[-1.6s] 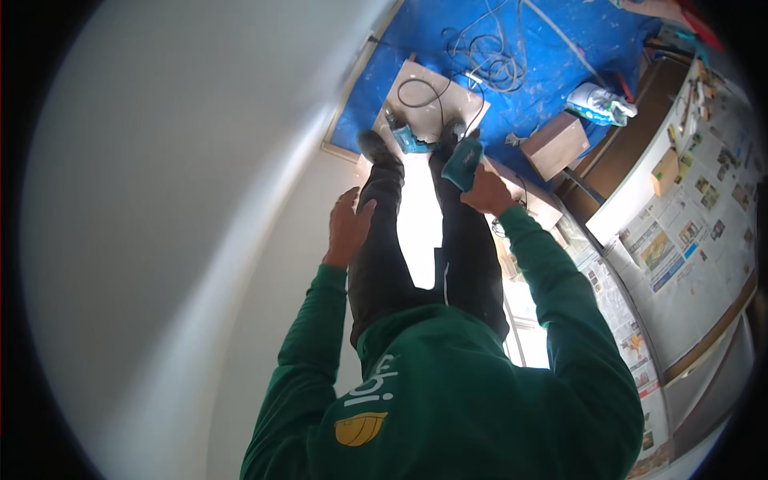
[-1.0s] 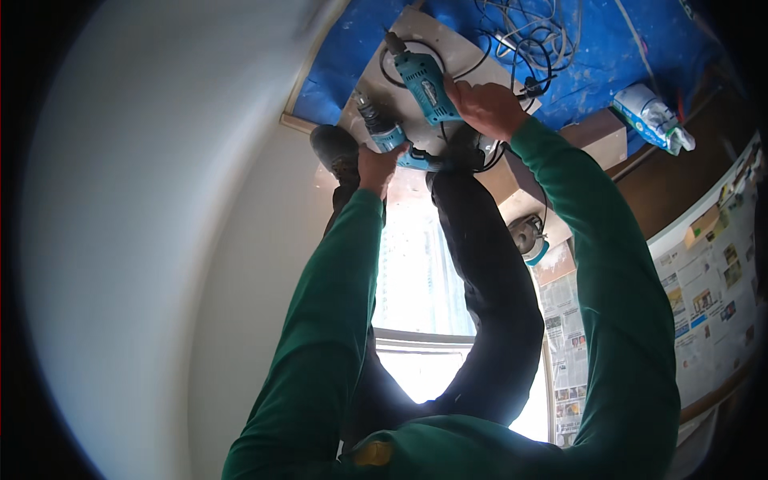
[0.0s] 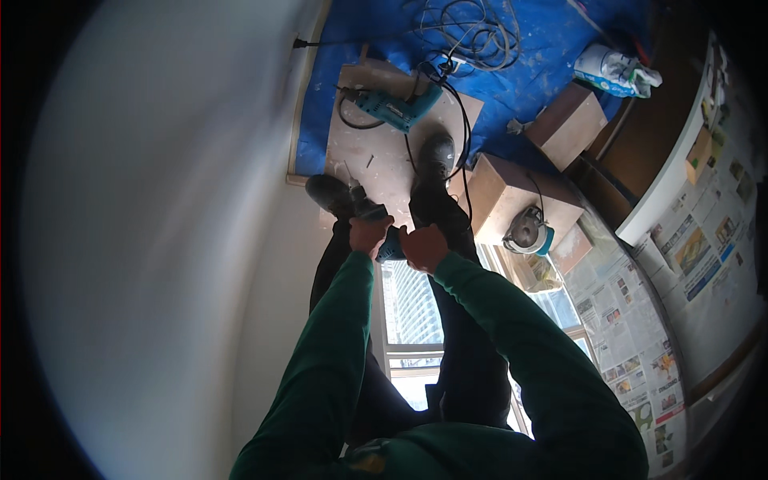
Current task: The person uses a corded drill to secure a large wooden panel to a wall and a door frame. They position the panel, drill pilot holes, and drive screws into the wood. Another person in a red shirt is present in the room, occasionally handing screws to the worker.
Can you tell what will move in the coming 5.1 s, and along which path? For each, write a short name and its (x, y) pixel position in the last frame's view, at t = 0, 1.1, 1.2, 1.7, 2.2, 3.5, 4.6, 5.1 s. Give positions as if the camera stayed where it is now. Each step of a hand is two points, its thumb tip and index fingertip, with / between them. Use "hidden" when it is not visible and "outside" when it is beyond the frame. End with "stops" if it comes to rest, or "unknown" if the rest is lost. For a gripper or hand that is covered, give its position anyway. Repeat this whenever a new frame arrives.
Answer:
dark teal corded drill with twist bit: (373, 216) outside outside hidden hidden hidden hidden hidden
left hand: (386, 224)/(368, 219) outside unknown
right hand: (409, 250)/(410, 232) (439, 462)/(460, 450) outside unknown

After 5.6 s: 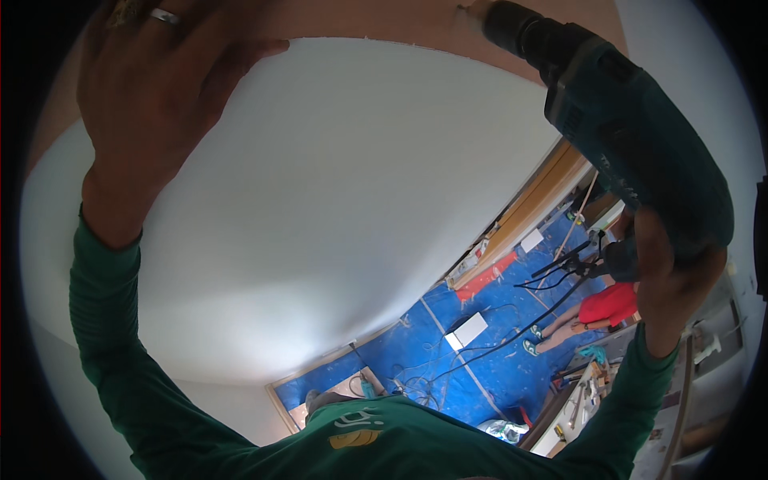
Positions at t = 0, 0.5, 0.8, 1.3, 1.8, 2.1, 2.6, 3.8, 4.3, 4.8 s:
dark teal corded drill with twist bit: (636, 138) (641, 130) (637, 126) (632, 122) (625, 127) (651, 123) (712, 64) hidden hidden hidden
left hand: (282, 37)/outside (255, 45)/outside (271, 40)/outside (284, 30)/outside (263, 43)/outside (297, 12)/outside (287, 19)/outside (280, 21)/outside stops
right hand: (635, 220)/(668, 178) (641, 208)/(670, 167) (644, 198)/(658, 173) (641, 188)/(651, 170) (621, 195)/(652, 142) (654, 185)/(686, 119) (726, 105)/(718, 90) unknown

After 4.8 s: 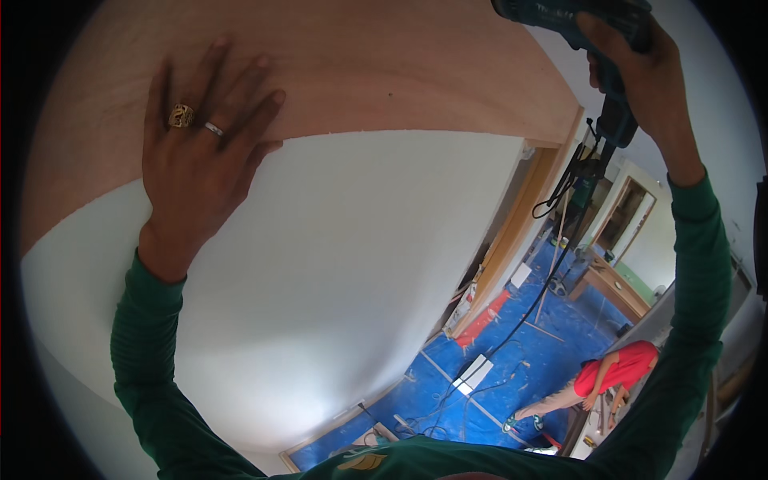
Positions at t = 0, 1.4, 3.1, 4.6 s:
dark teal corded drill with twist bit: (574, 14) outside (449, 458) (375, 471)
right hand: (576, 14)/(589, 9) (582, 5)/(583, 4) (448, 465)/(457, 465) (380, 475)/(378, 470)

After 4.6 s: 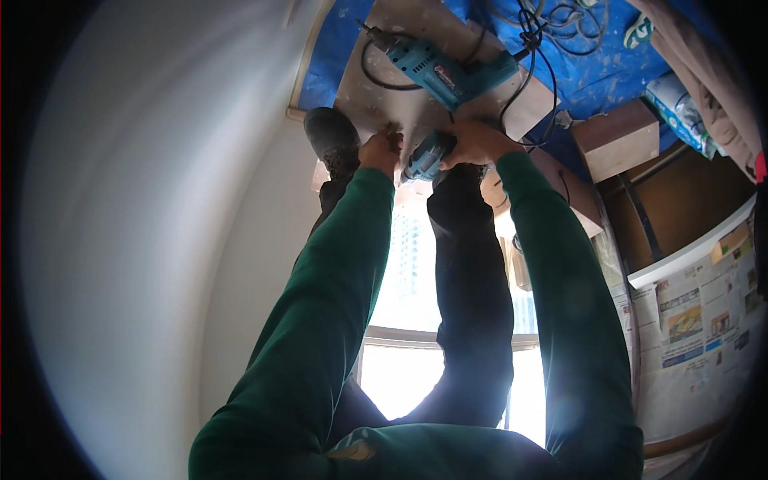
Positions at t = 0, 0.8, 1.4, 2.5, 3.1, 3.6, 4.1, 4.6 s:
light teal corded drill with screwdriver bit: (430, 72) (430, 72) (395, 88) outside outside outside outside outside
left hand: (382, 128)/(387, 129) (370, 105)/(380, 107) (363, 110)/(368, 111) outside unknown
right hand: (445, 168)/(440, 133) (479, 94)/(470, 67) (436, 122)/(430, 80) outside unknown

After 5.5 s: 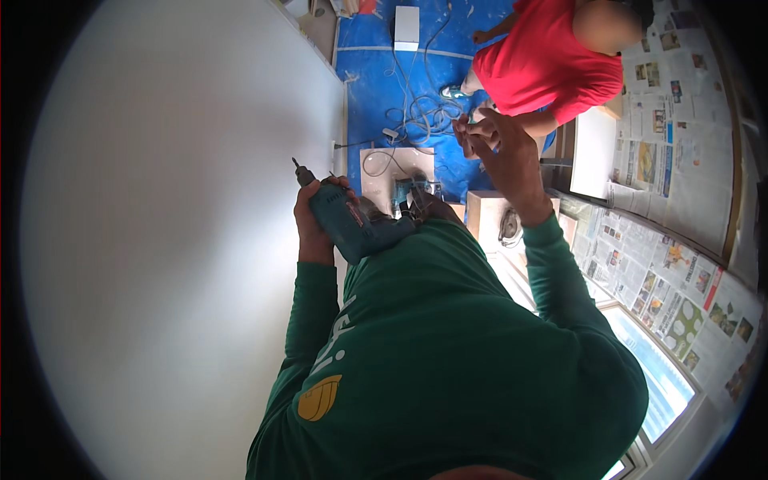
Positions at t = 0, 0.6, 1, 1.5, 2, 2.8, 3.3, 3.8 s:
light teal corded drill with screwdriver bit: (341, 218) (342, 211) (316, 224) (302, 239) (297, 238) (306, 227) (315, 220) (316, 220)
left hand: (313, 182)/(335, 183) (312, 185)/(332, 179) (281, 214)/(297, 200) (270, 227)/(285, 216) (267, 222)/(281, 216) (277, 211)/(294, 204) (289, 201)/(305, 198) (290, 201)/(307, 194)
right hand: (480, 133)/(484, 119) (352, 34)/(350, 27) unknown

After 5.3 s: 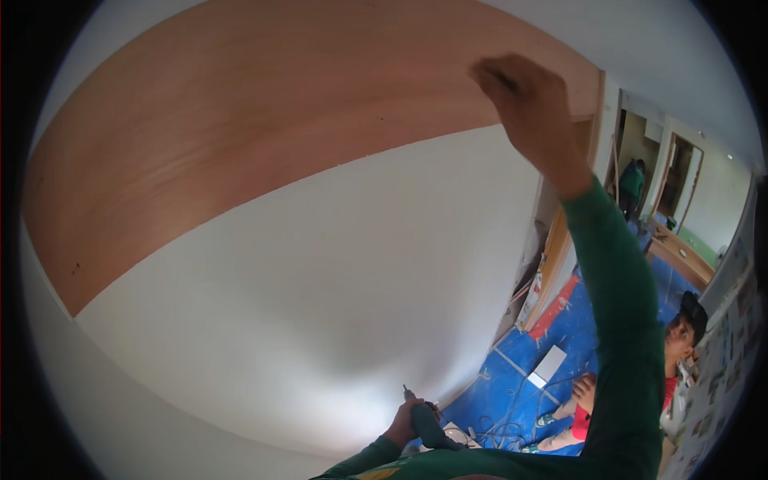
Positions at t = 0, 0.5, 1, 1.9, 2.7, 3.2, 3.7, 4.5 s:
light teal corded drill with screwdriver bit: (426, 424) (413, 414) (413, 402) (410, 399) (407, 406) (414, 406) (431, 381) (500, 413)
left hand: (420, 400)/(432, 406) (405, 393)/(418, 397) (406, 379)/(418, 385) (404, 377)/(415, 383) (401, 384)/(415, 391) (405, 383)/(419, 389) (423, 352)/(437, 361) (471, 385)/(488, 386)
right hand: (487, 74)/(486, 74) (386, 18)/(390, 17) (362, 11)/(365, 4) (384, 17)/(382, 6) (369, 23)/outside (384, 28)/outside (439, 425)/(452, 385) (488, 456)/(490, 430)

